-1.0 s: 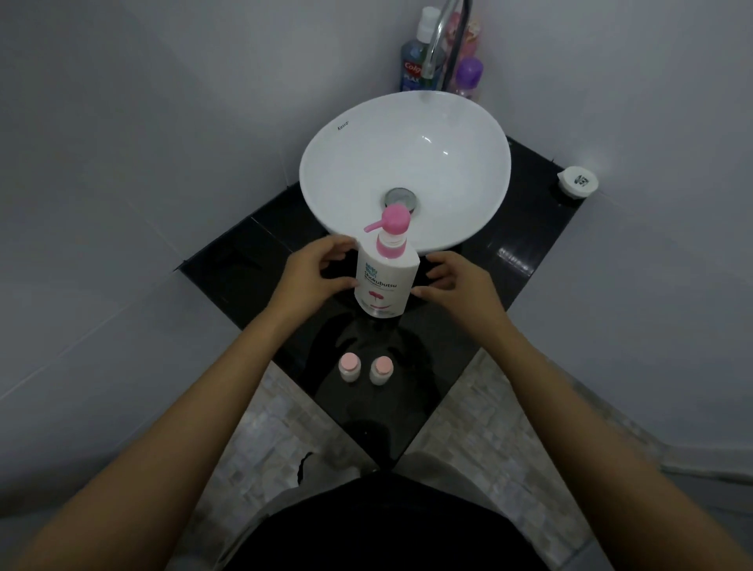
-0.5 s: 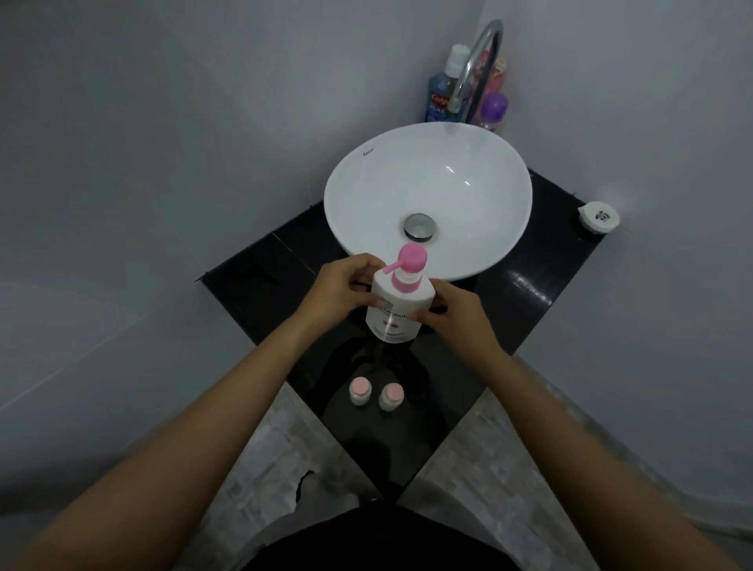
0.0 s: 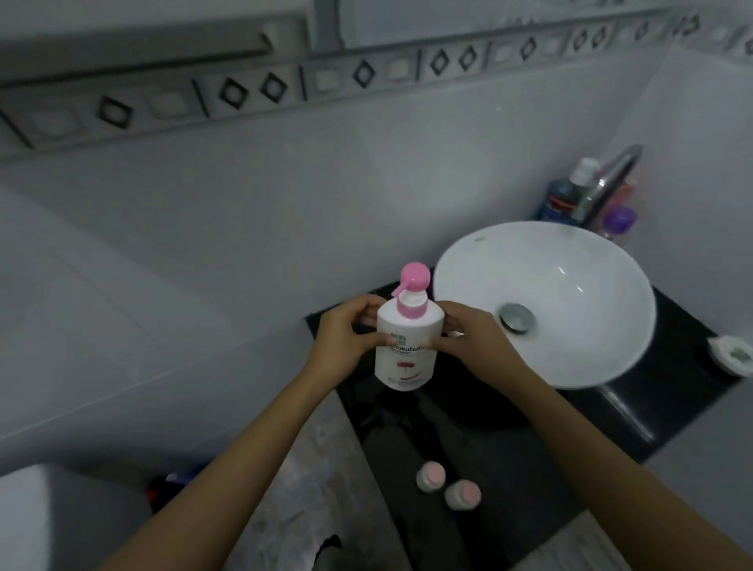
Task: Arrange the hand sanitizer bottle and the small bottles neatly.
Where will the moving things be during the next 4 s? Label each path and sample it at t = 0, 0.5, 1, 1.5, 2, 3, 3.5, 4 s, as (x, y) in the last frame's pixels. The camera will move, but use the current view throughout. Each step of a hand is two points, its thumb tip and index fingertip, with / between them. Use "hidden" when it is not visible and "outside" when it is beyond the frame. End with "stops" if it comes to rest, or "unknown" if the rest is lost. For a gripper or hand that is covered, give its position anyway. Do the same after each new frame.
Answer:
white pump bottle with pink top: (407, 341) (333, 291) (330, 286) stops
small white bottle with pink cap: (431, 477) (431, 477) (431, 477) (431, 477) (431, 477) (402, 423) (337, 323) (335, 323)
small white bottle with pink cap: (462, 496) (462, 496) (462, 496) (462, 496) (462, 496) (441, 440) (361, 315) (352, 316)
left hand: (395, 343)/(394, 310) (327, 295)/(311, 277) (326, 287)/(310, 274) (321, 301)/(297, 277) (405, 475)/(413, 426) (405, 439)/(406, 417) (342, 337)/(333, 327) (342, 336)/(332, 327)
right hand: (425, 344)/(416, 313) (351, 287)/(340, 263) (349, 274)/(338, 254) (358, 279)/(359, 259) (488, 437)/(462, 413) (439, 454)/(443, 437) (361, 324)/(364, 315) (349, 320)/(356, 315)

